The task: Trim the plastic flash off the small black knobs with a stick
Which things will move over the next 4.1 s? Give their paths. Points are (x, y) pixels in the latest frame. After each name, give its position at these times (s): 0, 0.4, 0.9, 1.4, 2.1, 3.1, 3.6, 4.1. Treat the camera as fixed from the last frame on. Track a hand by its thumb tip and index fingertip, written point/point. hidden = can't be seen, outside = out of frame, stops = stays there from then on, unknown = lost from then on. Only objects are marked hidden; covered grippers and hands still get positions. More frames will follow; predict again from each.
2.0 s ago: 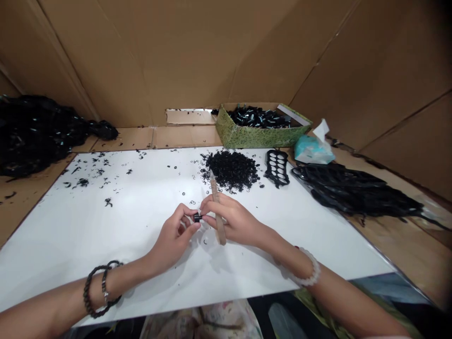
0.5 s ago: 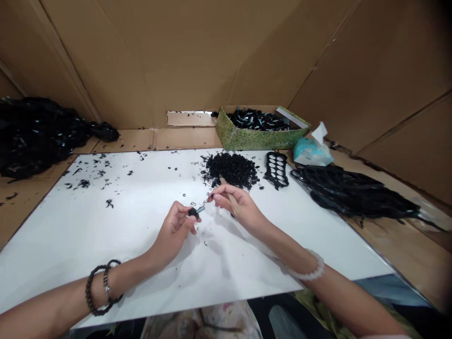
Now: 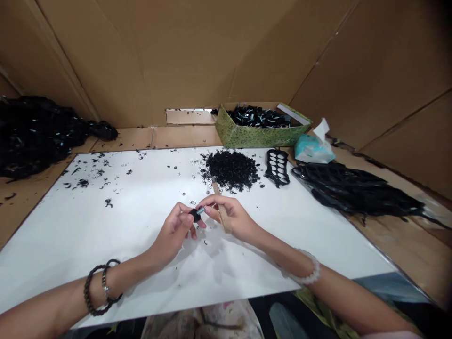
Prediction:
pointed wooden stick: (222, 207) (220, 207) (233, 200) (260, 185) (221, 207) (219, 213) (233, 202) (224, 207)
left hand: (194, 212)/(193, 220) (195, 212)/(192, 219) (194, 213)/(191, 215) (190, 210)/(189, 212) (194, 213)/(195, 220) (196, 215)/(194, 221) (197, 221)/(193, 221) (201, 220)/(196, 220)
right hand: (204, 209)/(199, 208) (202, 211)/(204, 210) (216, 202)/(218, 205) (239, 177)/(242, 183) (206, 212)/(203, 211) (204, 219)/(206, 220) (221, 211)/(227, 209) (206, 208)/(209, 206)

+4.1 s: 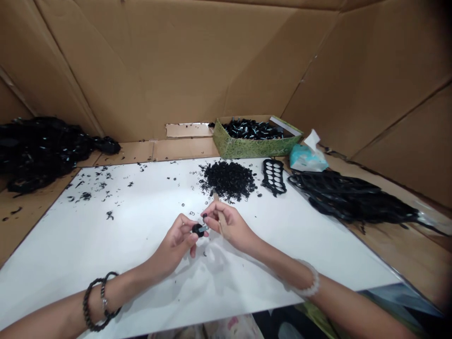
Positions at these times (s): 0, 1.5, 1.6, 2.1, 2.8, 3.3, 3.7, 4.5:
pointed wooden stick: (221, 218) (229, 220) (237, 201) (211, 222) (246, 207) (228, 208) (215, 218) (215, 217)
small black knob with metal stem: (198, 230) (181, 215) (180, 216) (191, 226) hidden hidden hidden hidden
small black knob with metal stem: (234, 221) (234, 221) (234, 221) (234, 221) (234, 221) (208, 219) (192, 225) (190, 223)
left hand: (199, 231)/(194, 231) (178, 214)/(177, 220) (178, 215)/(178, 222) (189, 222)/(187, 228) (184, 218)/(193, 228) (193, 226)/(195, 219) (194, 228)/(188, 226) (194, 225)/(182, 231)
right hand: (204, 219)/(207, 217) (210, 222)/(215, 224) (217, 202)/(222, 206) (198, 228)/(197, 222) (230, 205)/(236, 210) (214, 220)/(216, 218) (197, 224)/(200, 224) (203, 223)/(198, 228)

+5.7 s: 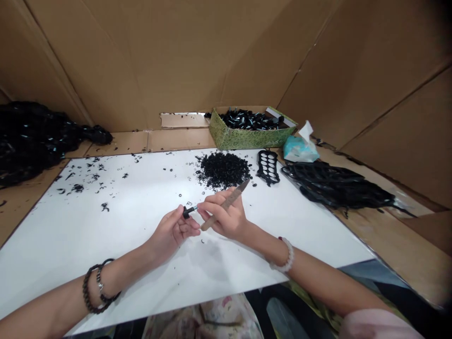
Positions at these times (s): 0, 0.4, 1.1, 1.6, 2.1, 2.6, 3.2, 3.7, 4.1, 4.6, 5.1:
pointed wooden stick: (225, 204) (223, 207) (219, 216) (216, 210) (237, 180) (211, 215) (222, 223) (224, 221) (223, 218) (219, 212) (218, 215)
small black knob with metal stem: (188, 212) (189, 213) (193, 217) (196, 220) (203, 228) (196, 224) (205, 224) (206, 221) stops
black molded sheet with round holes: (98, 135) (98, 135) (98, 135) (98, 135) (98, 135) (98, 135) (98, 135) (100, 132) (126, 127) (160, 201) (149, 225)
left hand: (185, 204)/(193, 219) (187, 206)/(195, 221) (195, 211)/(191, 227) (203, 226)/(190, 223) (207, 234)/(196, 230) (205, 231)/(195, 220) (121, 157)/(116, 155) (114, 143)/(114, 144) (111, 116)/(115, 110) (152, 193)/(156, 169) (150, 207)/(156, 183)
right hand: (202, 209)/(201, 207) (201, 211)/(199, 211) (201, 223)/(202, 222) (203, 214)/(204, 216) (226, 177)/(225, 179) (200, 216)/(212, 229) (206, 220)/(219, 225) (207, 218)/(219, 224) (206, 217)/(217, 222) (204, 212)/(216, 216) (204, 214)/(216, 218)

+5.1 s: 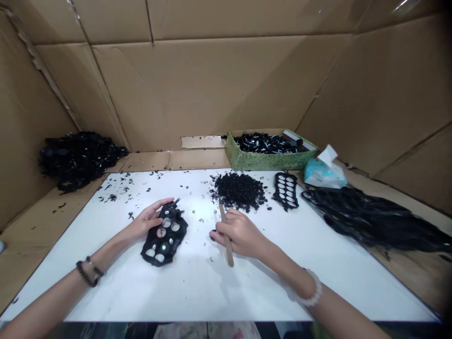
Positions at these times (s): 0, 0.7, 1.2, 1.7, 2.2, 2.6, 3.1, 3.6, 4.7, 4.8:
black molded sheet with round holes: (165, 234) (162, 237) (161, 235) (160, 234) (161, 230) (160, 226) (156, 208) (157, 207) (161, 201) (161, 202)
left hand: (166, 219)/(173, 199) (173, 221)/(162, 231) unknown

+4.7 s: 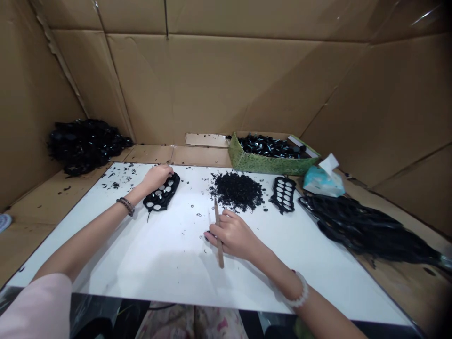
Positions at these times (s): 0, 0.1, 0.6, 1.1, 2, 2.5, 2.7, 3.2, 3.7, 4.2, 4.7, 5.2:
pointed wooden stick: (218, 234) (219, 232) (226, 225) (231, 220) (217, 241) (221, 218) (227, 238) (224, 240) (224, 240) (224, 240) (223, 241) (216, 244)
small black knob with metal stem: hidden hidden (207, 227) (195, 208) (192, 204) (194, 208) (195, 211) (195, 212) (196, 210) (195, 210) (197, 209) (200, 215)
left hand: (171, 175)/(173, 176) (174, 176)/(176, 174) (207, 230)/(205, 217) (196, 207)/(192, 211) (193, 205)/(190, 205) (196, 211)/(191, 204) (197, 214)/(192, 208) (197, 215)/(192, 210) (197, 212)/(192, 210) (196, 210)/(191, 210) (197, 209)/(191, 210) (200, 217)/(195, 216)
right hand: (207, 232)/(218, 237) (208, 231)/(219, 237) (211, 218)/(217, 232) (221, 215)/(216, 200) (212, 230)/(205, 226) (221, 219)/(215, 216) (221, 229)/(213, 228) (219, 232)/(211, 231) (219, 231)/(210, 230) (219, 231)/(211, 231) (218, 231)/(211, 233) (213, 234)/(207, 238)

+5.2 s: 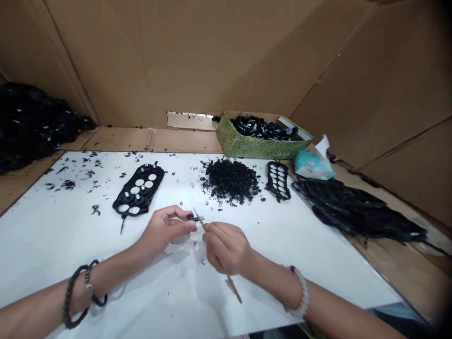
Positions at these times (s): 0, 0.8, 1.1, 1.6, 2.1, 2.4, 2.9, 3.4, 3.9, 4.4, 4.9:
pointed wooden stick: (218, 256) (233, 237) (230, 227) (221, 225) (220, 229) (225, 223) (248, 205) (218, 221) (223, 220) (275, 193) (241, 200)
small black knob with metal stem: (192, 218) (193, 222) (193, 220) (195, 225) (195, 228) (199, 231) (189, 213) (196, 221) (192, 221) (187, 216) (194, 222)
left hand: (194, 221)/(185, 218) (198, 228)/(183, 223) (196, 226)/(183, 222) (198, 232)/(190, 224) (194, 232)/(199, 226) (196, 235)/(198, 230) (193, 217)/(186, 215) (195, 217)/(190, 223) (192, 220)/(184, 221) (188, 214)/(180, 218) (195, 223)/(187, 220)
right hand: (212, 242)/(204, 248) (222, 229)/(210, 206) (219, 224)/(207, 214) (206, 227)/(202, 226) (206, 228)/(205, 231) (207, 225)/(209, 231) (230, 201)/(232, 206) (202, 221)/(198, 218) (207, 220)/(214, 227) (259, 184)/(269, 195) (223, 200)/(224, 204)

